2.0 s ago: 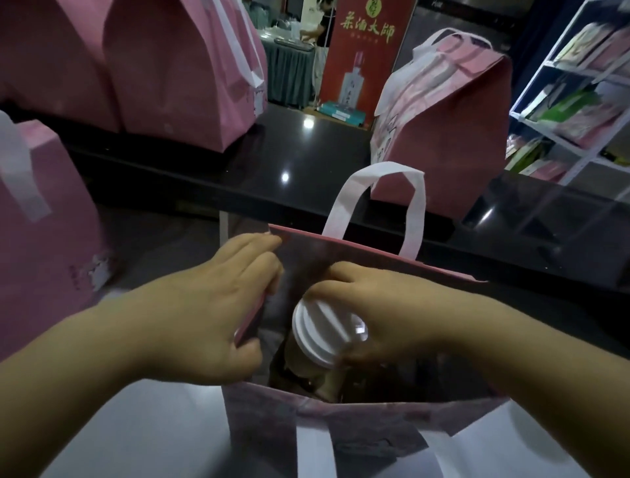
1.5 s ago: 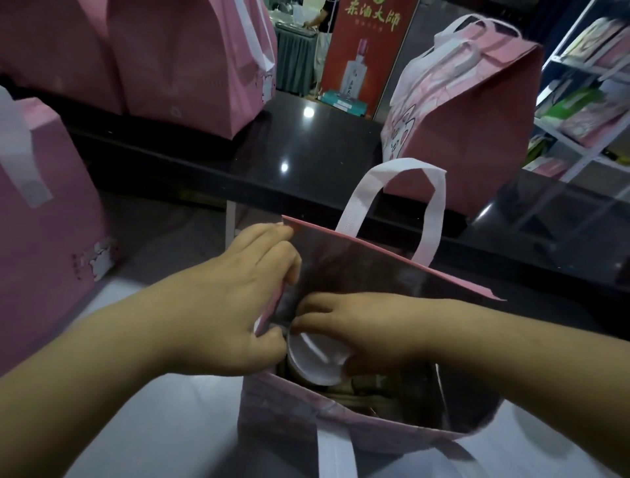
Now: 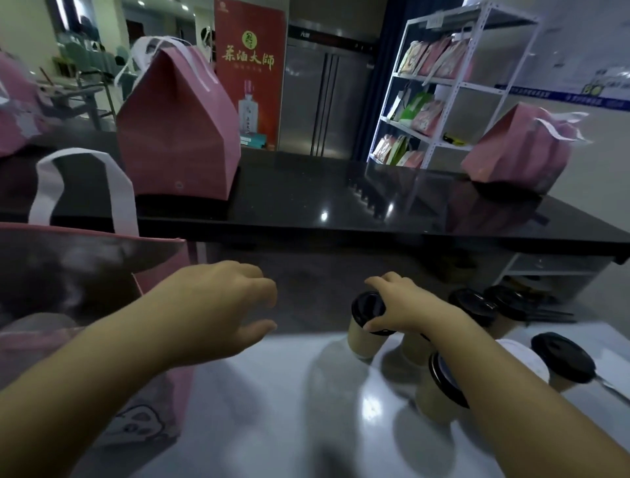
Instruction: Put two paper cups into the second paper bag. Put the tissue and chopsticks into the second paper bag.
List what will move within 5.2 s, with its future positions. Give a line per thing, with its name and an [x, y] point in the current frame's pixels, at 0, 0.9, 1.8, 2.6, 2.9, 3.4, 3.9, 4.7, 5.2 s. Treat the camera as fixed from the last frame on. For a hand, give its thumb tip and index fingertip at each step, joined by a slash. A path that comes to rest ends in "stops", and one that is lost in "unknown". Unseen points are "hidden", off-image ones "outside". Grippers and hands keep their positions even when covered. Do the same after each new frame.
paper cup with black lid: [368, 327] [201, 214] [79, 324] [102, 345] [107, 358] hidden hidden hidden hidden
pink bag with cat print: [98, 345] [98, 345] [68, 359] [37, 358] [29, 364] [52, 339] [52, 339] hidden hidden
left hand: [286, 323]/[285, 298] [75, 267]/[83, 249] outside outside outside outside [279, 389]/[272, 339] outside outside
right hand: [364, 326]/[365, 276] [224, 181]/[222, 139] [90, 336]/[50, 293] [116, 356]/[90, 316] [125, 368]/[89, 326] [60, 307]/[50, 272] [353, 354]/[345, 309] outside outside

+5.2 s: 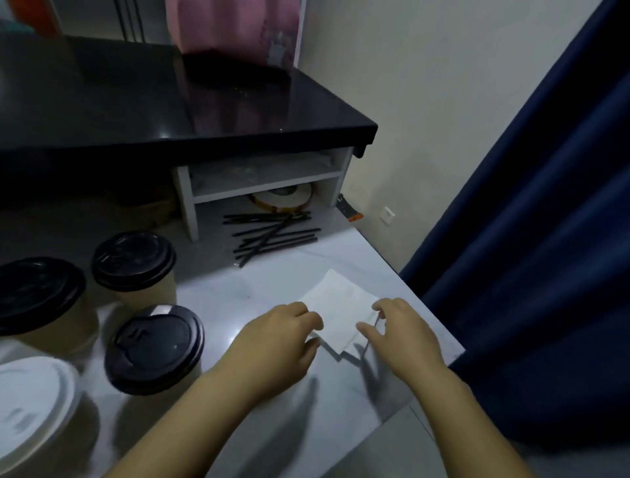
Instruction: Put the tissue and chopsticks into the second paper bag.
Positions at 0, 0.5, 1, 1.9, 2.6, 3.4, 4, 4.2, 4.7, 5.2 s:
white tissues: [338, 307] [334, 309] [327, 304] [332, 299] [294, 281] [278, 291] [270, 262] [276, 255] [142, 313] hidden
black wrapped chopsticks: [278, 242] [278, 242] [278, 242] [278, 242] [278, 242] [287, 246] [309, 230] [320, 224] [246, 236] outside
left hand: [322, 331]/[326, 315] [324, 314]/[303, 297] [301, 307]/[302, 306] [311, 298]/[315, 299] [279, 273]/[276, 258] [262, 287]/[265, 277] [254, 253]/[258, 248] [259, 248]/[264, 244] [70, 346]/[92, 308] unknown
right hand: [359, 319]/[371, 303] [349, 302]/[352, 289] [351, 283]/[352, 273] [366, 280]/[374, 278] [323, 245]/[325, 245] [319, 246]/[311, 244] [345, 210]/[354, 217] [350, 204]/[369, 220] [299, 235]/[295, 242] outside

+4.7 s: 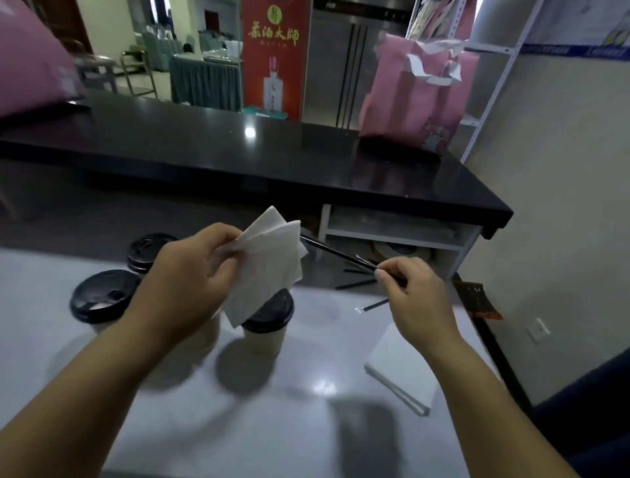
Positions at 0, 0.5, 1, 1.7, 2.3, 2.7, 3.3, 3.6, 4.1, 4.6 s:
white tissues: [264, 264] outside outside outside outside outside hidden hidden hidden hidden
black wrapped chopsticks: [343, 256] [92, 235] outside outside outside outside outside hidden hidden hidden
left hand: [231, 260]/[247, 246] outside outside outside outside outside outside outside outside outside
right hand: [379, 268]/[374, 272] [140, 260]/[130, 253] outside outside outside outside outside outside outside outside

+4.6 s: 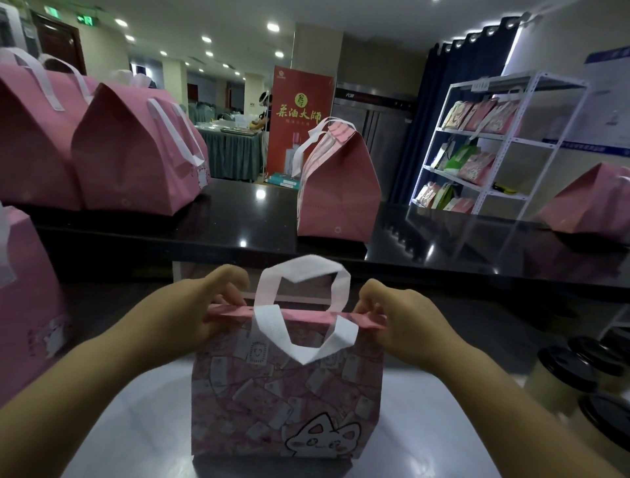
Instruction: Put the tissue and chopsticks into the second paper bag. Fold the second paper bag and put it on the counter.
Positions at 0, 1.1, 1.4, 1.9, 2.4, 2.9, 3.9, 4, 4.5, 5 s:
pink bag with cat print: [285, 379] [285, 387] [284, 384] [321, 374] [465, 288] [519, 229] [415, 203] [420, 202] [423, 194] [423, 194]
left hand: [239, 332]/[253, 296] [273, 327]/[269, 319] [243, 321]/[252, 311] [250, 307]/[275, 299] [405, 201]/[411, 182] [530, 205]/[507, 200] [413, 197]/[402, 188] [422, 193]/[410, 183] [324, 252]/[310, 249] outside
right hand: [360, 331]/[361, 312] [316, 321]/[313, 311] [356, 319]/[352, 317] [403, 309]/[396, 306] [594, 210]/[601, 199] [596, 155]/[588, 161] [453, 206]/[450, 185] [459, 189]/[462, 174] [352, 212]/[351, 204] [33, 276]/[38, 252]

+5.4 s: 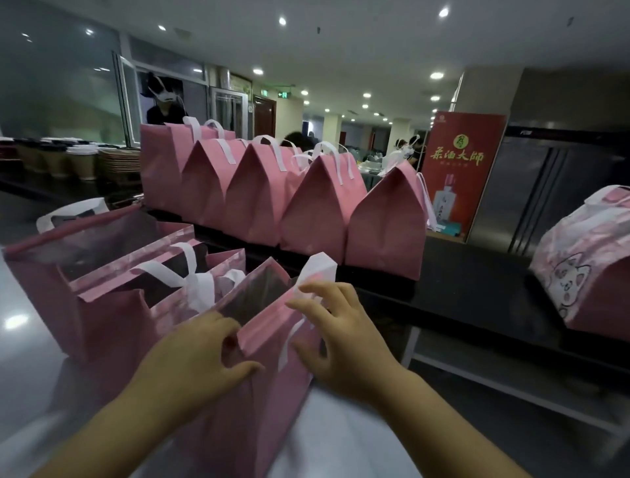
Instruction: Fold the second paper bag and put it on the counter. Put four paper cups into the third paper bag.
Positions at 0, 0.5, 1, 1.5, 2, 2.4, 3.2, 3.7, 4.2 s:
pink bag with cat print: [261, 365] [252, 379] [317, 386] [365, 399] [470, 452] outside outside stops
left hand: [268, 361]/[249, 339] [287, 357]/[315, 355] [285, 318]/[302, 312] [312, 347]/[320, 330] [407, 391]/[422, 371] outside unknown
right hand: [293, 343]/[288, 302] [297, 380]/[303, 335] [361, 362]/[352, 351] [455, 354]/[478, 312] [617, 477]/[602, 452] outside outside outside unknown

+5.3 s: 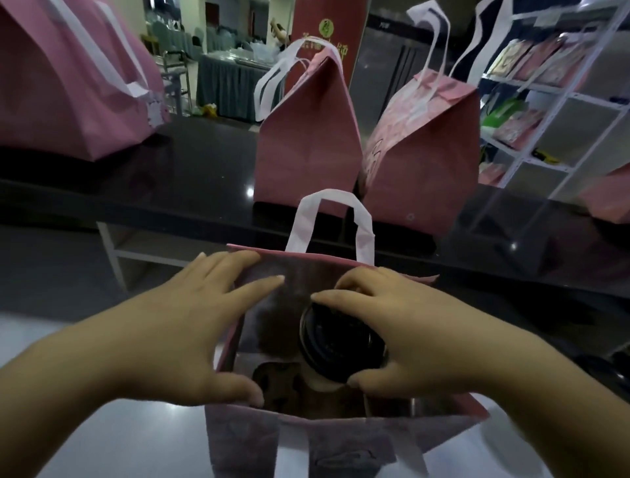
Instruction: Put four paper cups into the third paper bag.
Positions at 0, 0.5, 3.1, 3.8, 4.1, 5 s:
pink bag with cat print: [330, 384] [322, 380] hidden hidden [300, 367] [402, 438]
paper cup with black lid: [338, 345] [310, 351] [492, 421] stops
cardboard cup holder: [290, 392] [290, 392] hidden [278, 381] [268, 376] hidden
left hand: [258, 414]/[288, 271] [266, 400]/[287, 260] unknown
right hand: [341, 384]/[306, 287] [312, 377]/[286, 304] unknown

